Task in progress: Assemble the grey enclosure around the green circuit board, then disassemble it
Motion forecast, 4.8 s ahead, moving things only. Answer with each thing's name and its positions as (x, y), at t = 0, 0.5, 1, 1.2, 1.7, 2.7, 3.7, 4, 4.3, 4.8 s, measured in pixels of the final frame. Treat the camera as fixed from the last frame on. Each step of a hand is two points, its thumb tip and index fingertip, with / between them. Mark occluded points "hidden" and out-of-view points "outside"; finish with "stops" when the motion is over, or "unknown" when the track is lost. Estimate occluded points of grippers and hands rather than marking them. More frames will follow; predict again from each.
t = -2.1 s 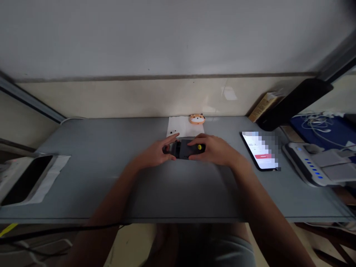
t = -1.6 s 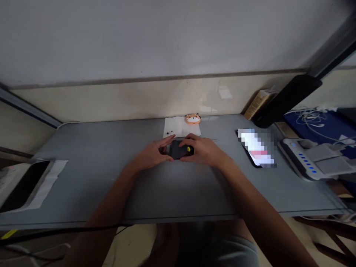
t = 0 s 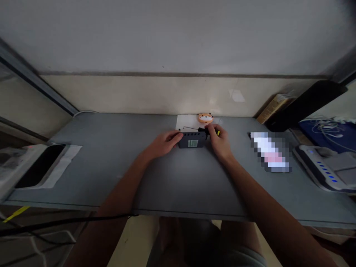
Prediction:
black and yellow screwdriver: (206, 131) (205, 131) (209, 128) (214, 127) (211, 131) (210, 127) (201, 131) (205, 129) (216, 127) (232, 130)
small black screw: hidden hidden hidden hidden hidden hidden hidden (182, 127) (188, 126) (204, 135)
left hand: (183, 134)/(181, 143) (184, 145)/(185, 136) (182, 144)/(185, 137) (175, 131)/(178, 132) (178, 131)/(181, 131) (176, 132)/(176, 128) (174, 136)/(178, 129) (174, 136)/(178, 129) (174, 130)/(180, 123) (191, 139)/(197, 138)
right hand: (208, 123)/(203, 129) (205, 124)/(202, 129) (212, 120)/(206, 127) (220, 116)/(214, 125) (216, 118)/(212, 129) (221, 113)/(211, 125) (205, 124)/(199, 131) (213, 118)/(204, 128) (232, 111)/(218, 125) (250, 111)/(237, 127)

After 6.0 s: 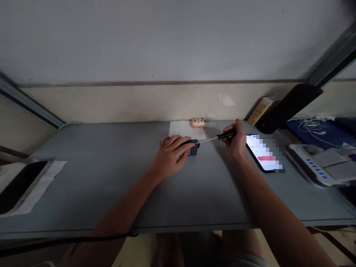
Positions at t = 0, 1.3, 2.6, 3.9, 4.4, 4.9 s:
black and yellow screwdriver: (224, 136) (197, 134) (207, 131) (196, 135) (195, 135) (213, 132)
grey enclosure cover: (189, 144) (185, 145) (186, 147) (186, 147) (177, 145) (181, 145)
small black screw: hidden hidden hidden hidden (174, 134) (186, 131)
left hand: (185, 149)/(195, 145) (175, 145)/(176, 144) (175, 139)/(175, 151) (166, 144)/(176, 143) (155, 138)/(163, 140) (171, 143)/(180, 142)
right hand: (237, 116)/(227, 131) (198, 130)/(196, 132) (216, 118)/(207, 128) (197, 131)/(195, 133) (197, 132)/(194, 132) (220, 125)/(218, 129)

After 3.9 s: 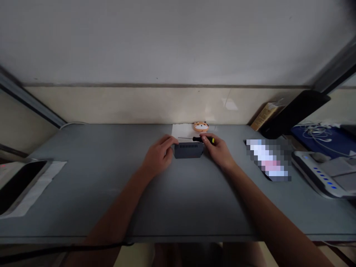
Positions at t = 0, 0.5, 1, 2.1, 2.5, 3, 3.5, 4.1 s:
black and yellow screwdriver: (199, 139) (198, 139) (217, 136) (219, 139) (220, 136) (220, 136) (242, 153) (223, 158)
grey enclosure cover: (189, 151) (179, 149) (183, 149) (186, 150) (189, 149) (187, 150) (190, 155) (190, 156)
small black screw: hidden (177, 137) (189, 134) hidden hidden hidden hidden hidden
left hand: (168, 148)/(178, 147) (158, 141)/(166, 143) (174, 146)/(182, 145) (179, 149)/(190, 142) (182, 150)/(194, 142) (179, 151)/(180, 142) (183, 150)/(183, 146) (182, 149)/(183, 147)
right hand: (201, 135)/(198, 136) (200, 136)/(197, 136) (225, 129)/(221, 134) (227, 131)/(226, 136) (228, 132)/(228, 133) (228, 130)/(226, 134) (256, 144)/(249, 152) (216, 148)/(216, 159)

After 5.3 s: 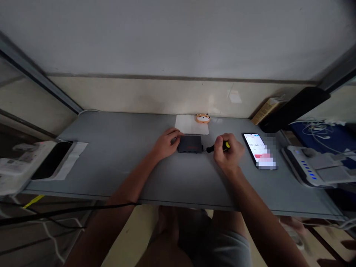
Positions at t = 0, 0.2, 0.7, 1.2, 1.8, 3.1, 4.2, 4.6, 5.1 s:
black and yellow screwdriver: (216, 148) (208, 149) (201, 149) (202, 148) (212, 140) (228, 133) (211, 136) (211, 136) (224, 135)
grey enclosure cover: (190, 144) (190, 144) (189, 144) (190, 143) (192, 143) (189, 144) (180, 148) (180, 148) (188, 152)
left hand: (178, 136)/(184, 137) (178, 136)/(183, 137) (177, 138)/(183, 139) (179, 138)/(184, 141) (190, 147)/(190, 146) (182, 130)/(182, 131) (178, 134)/(185, 137) (181, 136)/(184, 137) (186, 140)/(189, 140)
right hand: (217, 137)/(216, 145) (207, 140)/(206, 146) (198, 144)/(197, 148) (200, 143)/(199, 148) (221, 131)/(216, 138) (243, 124)/(235, 131) (217, 127)/(212, 131) (217, 127)/(212, 131) (232, 123)/(226, 132)

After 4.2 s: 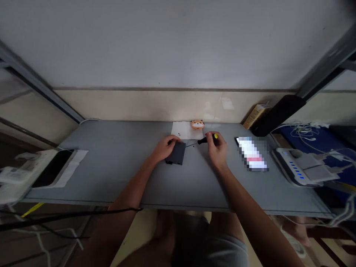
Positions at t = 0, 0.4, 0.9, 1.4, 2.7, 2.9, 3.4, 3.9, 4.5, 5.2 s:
black and yellow screwdriver: (204, 140) (204, 141) (215, 139) (207, 141) (221, 142) (216, 146) (203, 150) (207, 144) (205, 144) (200, 146)
grey enclosure cover: (176, 153) (176, 153) (184, 157) (185, 158) (186, 158) (192, 155) (193, 153) (201, 152) stops
left hand: (174, 140)/(181, 142) (177, 142)/(180, 142) (182, 145)/(185, 145) (184, 145)/(185, 144) (180, 159)/(186, 143) (188, 161)/(191, 147) (181, 150)/(188, 143) (176, 149)/(185, 143) (173, 141)/(179, 142) (175, 144)/(180, 143)
right hand: (208, 132)/(205, 136) (208, 132)/(205, 136) (221, 128)/(217, 136) (213, 131)/(209, 137) (230, 127)/(225, 139) (219, 131)/(219, 143) (206, 145)/(202, 147) (212, 136)/(208, 142) (211, 138)/(207, 140) (204, 140)/(202, 143)

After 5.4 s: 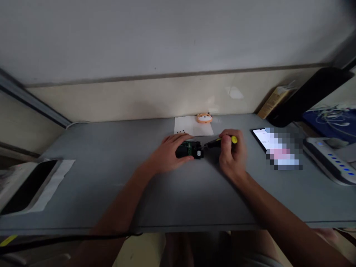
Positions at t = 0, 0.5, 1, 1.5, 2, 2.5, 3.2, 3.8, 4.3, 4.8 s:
black and yellow screwdriver: (218, 143) (210, 131) (205, 123) (211, 127) (213, 125) (211, 124) (211, 126) (211, 125) (212, 128) (210, 126)
left hand: (191, 155)/(195, 138) (193, 158)/(196, 148) (194, 157)/(195, 151) stops
right hand: (225, 136)/(219, 139) (207, 122)/(207, 128) (211, 109)/(207, 112) (217, 103)/(215, 118) (229, 98)/(215, 115) (226, 101)/(215, 116) (222, 105)/(217, 119) (223, 103)/(218, 117) (227, 98)/(217, 119) (224, 99)/(212, 117)

